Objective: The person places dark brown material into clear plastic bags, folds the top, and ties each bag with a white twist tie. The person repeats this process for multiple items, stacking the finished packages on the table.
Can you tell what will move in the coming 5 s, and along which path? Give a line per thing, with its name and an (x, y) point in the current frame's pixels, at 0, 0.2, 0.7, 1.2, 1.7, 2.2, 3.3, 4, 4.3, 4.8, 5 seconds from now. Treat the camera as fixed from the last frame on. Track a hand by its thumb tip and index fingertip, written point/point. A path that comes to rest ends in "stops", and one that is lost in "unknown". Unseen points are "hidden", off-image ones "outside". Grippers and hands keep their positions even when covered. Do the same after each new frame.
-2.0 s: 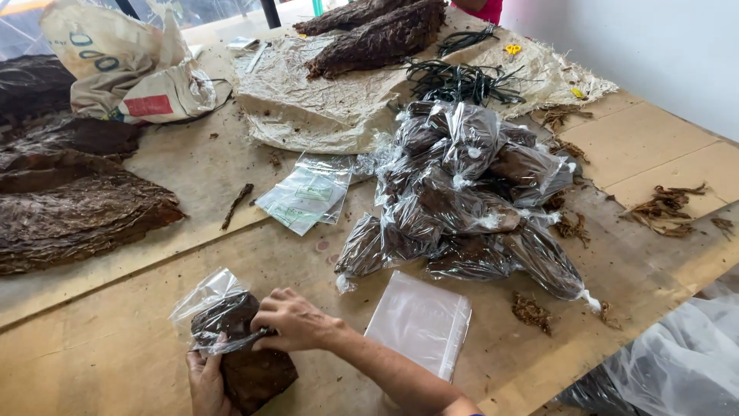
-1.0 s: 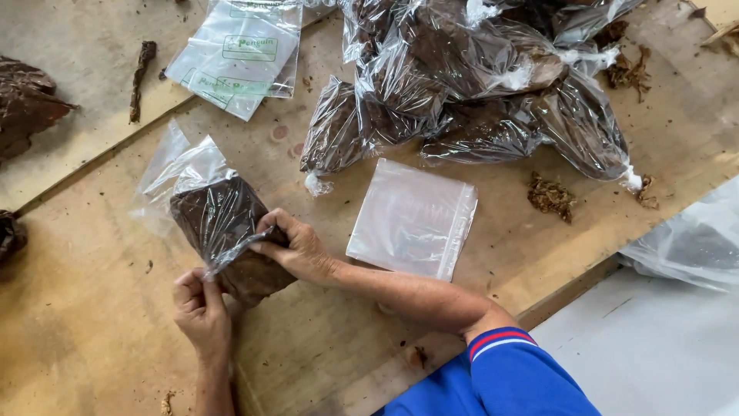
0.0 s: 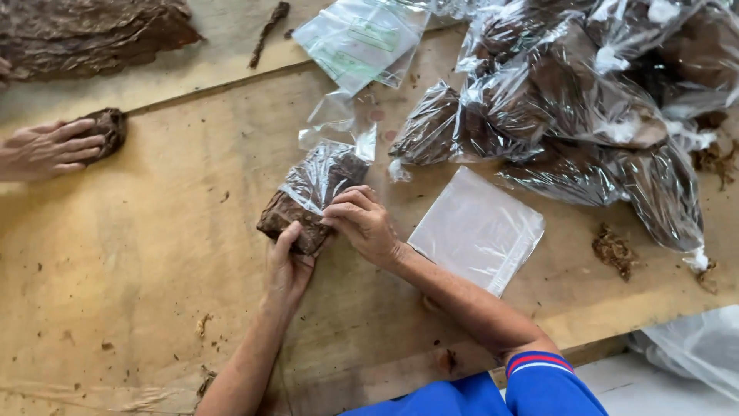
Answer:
folded dark brown leaf bundle: (312, 199) (315, 203) (299, 195) (309, 190) (311, 184) (324, 178) (308, 191) (317, 193) (306, 192) (310, 196) (323, 188)
clear plastic bag: (327, 168) (332, 171) (305, 162) (310, 163) (313, 167) (323, 189) (303, 201) (316, 204) (307, 201) (309, 203) (319, 197)
left hand: (298, 222)/(298, 210) (312, 226)/(298, 213) (305, 233)/(287, 223) (300, 241)/(304, 215) (322, 253)/(323, 202) (328, 237)/(320, 191) (296, 225)/(303, 198) (292, 235)/(319, 212) (277, 234)/(325, 222) (294, 223)/(309, 219) (297, 232)/(306, 227)
right hand: (325, 220)/(323, 215) (315, 231)/(312, 225) (270, 244)/(290, 208) (320, 225)/(322, 209) (322, 236)/(328, 232) (306, 272)/(310, 263) (376, 159)/(350, 147) (392, 138)/(386, 137) (371, 157)/(363, 143) (317, 218)/(308, 191) (323, 201)/(321, 186)

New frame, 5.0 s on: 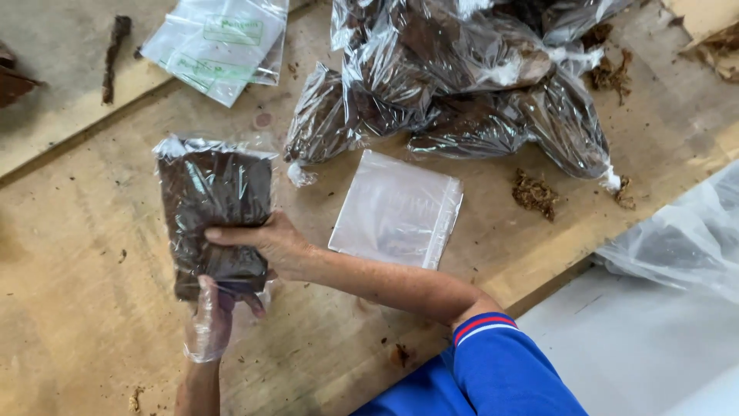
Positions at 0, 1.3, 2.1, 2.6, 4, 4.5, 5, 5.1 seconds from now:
folded dark brown leaf bundle: (217, 220) (183, 314) (229, 355) (228, 373) hidden hidden (225, 347) (234, 281)
clear plastic bag: (216, 231) (145, 338) (158, 349) (188, 360) hidden hidden (215, 318) (231, 258)
left hand: (201, 276)/(219, 263) (132, 362)/(133, 319) (151, 334)/(151, 328) (205, 350)/(192, 318) (258, 334)/(211, 373) (224, 340)/(188, 339) (116, 345)/(29, 276) (197, 293)/(117, 214)
right hand: (212, 238)/(214, 218) (273, 313)/(224, 267) (171, 330)/(150, 323) (187, 321)/(191, 314) unknown

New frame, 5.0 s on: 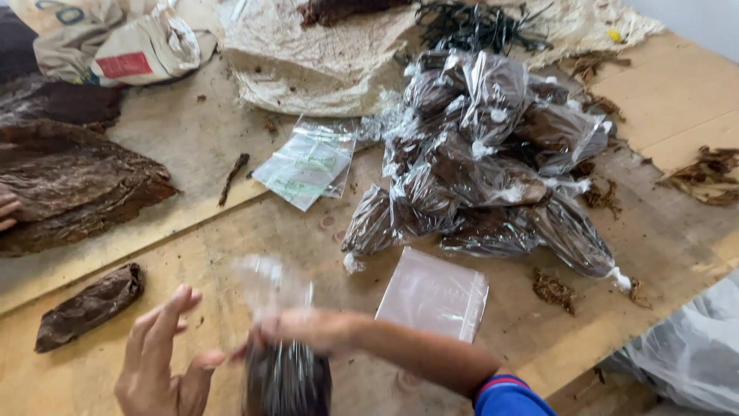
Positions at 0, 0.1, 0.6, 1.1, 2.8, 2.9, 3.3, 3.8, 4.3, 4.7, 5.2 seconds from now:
folded dark brown leaf bundle: (289, 379) (293, 337) (307, 321) (305, 321) hidden hidden hidden hidden hidden (310, 302) (209, 336)
clear plastic bag: (285, 352) (294, 316) (307, 310) (304, 312) (233, 401) (217, 388) (270, 377) (262, 347) (263, 327) (290, 289) (196, 333)
left hand: (227, 350)/(193, 292) (280, 326)/(243, 262) (342, 317)/(312, 271) (341, 314)/(313, 270) unknown
right hand: (267, 329)/(257, 353) (278, 279)/(274, 291) (299, 262)/(293, 271) (299, 258)/(294, 269) (277, 378)/(272, 372) (277, 383)/(276, 369) (286, 369)/(285, 358) (276, 361)/(281, 336) (277, 335)/(284, 319) (294, 284)/(285, 275) (309, 354)/(300, 358)

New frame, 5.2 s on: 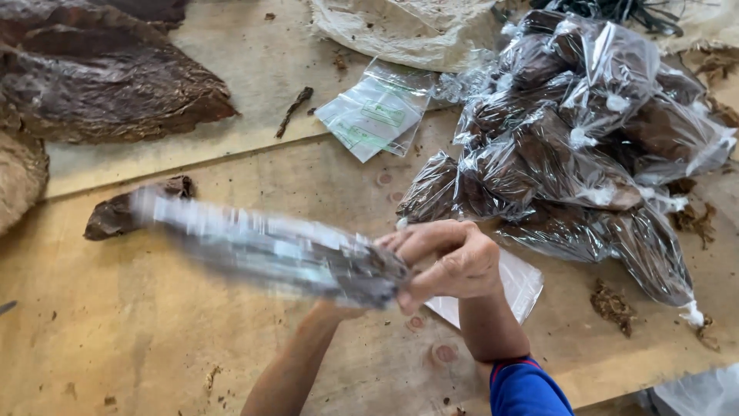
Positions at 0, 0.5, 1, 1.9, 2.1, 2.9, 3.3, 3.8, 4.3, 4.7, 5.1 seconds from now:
folded dark brown leaf bundle: (294, 260) (363, 284) (360, 273) (345, 242) (344, 244) (345, 233) (363, 237) (346, 245) (346, 257) (316, 243) (312, 265)
clear plastic bag: (283, 254) (362, 282) (360, 270) (344, 235) (343, 237) (345, 229) (363, 236) (347, 243) (346, 255) (309, 242) (307, 263)
left hand: (392, 275)/(400, 272) (370, 247)/(378, 238) (330, 212)/(343, 200) (336, 214)/(333, 202) (321, 213)/(326, 205) (322, 213)/(324, 214) (336, 214)/(329, 199) (326, 205)/(325, 201) (295, 208)/(291, 208) (235, 214)/(224, 217) (208, 204)/(201, 207)
right hand: (406, 304)/(399, 306) (390, 260)/(377, 265) (357, 200)/(349, 187) (336, 197)/(328, 192) (332, 199)/(329, 196) (333, 217)/(330, 217) (340, 198)/(333, 201) (335, 201)/(332, 204) (317, 222)/(315, 199) (331, 267)/(316, 177) (319, 274)/(311, 258)

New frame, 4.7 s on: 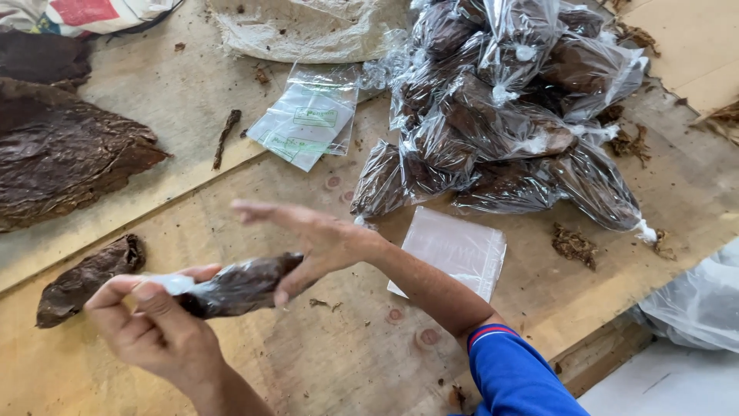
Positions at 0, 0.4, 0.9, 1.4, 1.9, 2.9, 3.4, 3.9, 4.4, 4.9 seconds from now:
folded dark brown leaf bundle: (245, 287) (256, 305) (478, 77) stops
clear plastic bag: (237, 288) (250, 305) (478, 77) stops
clear plastic bag: hidden hidden hidden hidden hidden (419, 256) (407, 243) (403, 238) (377, 215) (352, 214)
left hand: (146, 283)/(142, 287) (121, 278)/(119, 282) (186, 255)/(171, 256) (208, 272)/(203, 277) (219, 290)/(213, 288) (404, 253)/(394, 234) (390, 246)/(381, 247) (380, 238)/(377, 236) (367, 231)/(366, 232) (327, 218)/(326, 222)
right hand: (278, 301)/(235, 215) (272, 309)/(262, 294) (508, 83)/(579, 65) (597, 114)/(585, 107) (481, 309)/(451, 266) (409, 247)/(419, 226) (413, 244)/(415, 214) (423, 258)/(426, 258) (384, 290)/(377, 265) (383, 309)/(388, 280)

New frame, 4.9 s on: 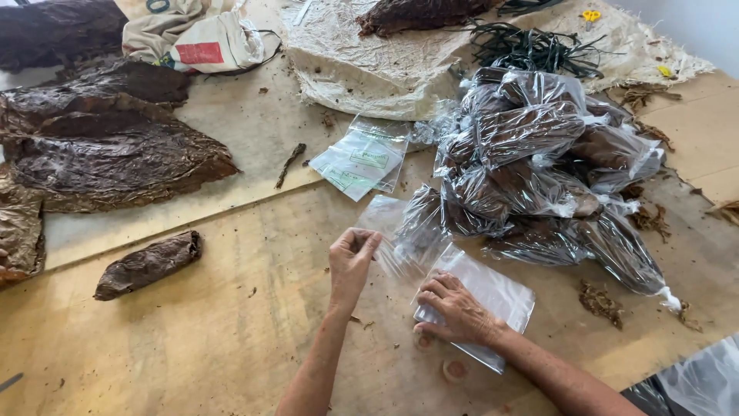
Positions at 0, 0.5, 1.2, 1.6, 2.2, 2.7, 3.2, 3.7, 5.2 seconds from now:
clear plastic bag: (402, 235) (314, 237) (237, 252) (241, 254) (251, 260) (241, 267) (236, 272) (257, 263) (262, 306)
stack of clear plastic bags: (479, 305) (476, 316) (468, 316) (466, 323) (466, 326) (475, 332) (439, 313) (420, 315) (420, 315)
left hand: (380, 235)/(377, 239) (253, 227)/(248, 232) (225, 245)/(224, 248) (244, 252)/(240, 251) (250, 255)/(247, 264) (246, 263)/(236, 264) (242, 263)/(238, 267) (225, 271)/(236, 271) (333, 250)/(315, 215)
right hand: (414, 329)/(420, 305) (439, 286)/(443, 267) (400, 314)/(395, 269) (445, 329)/(403, 292) (462, 307)/(427, 286) (469, 314)/(465, 300) (439, 296)/(439, 280) (301, 271)/(282, 231) (344, 264)/(341, 260)

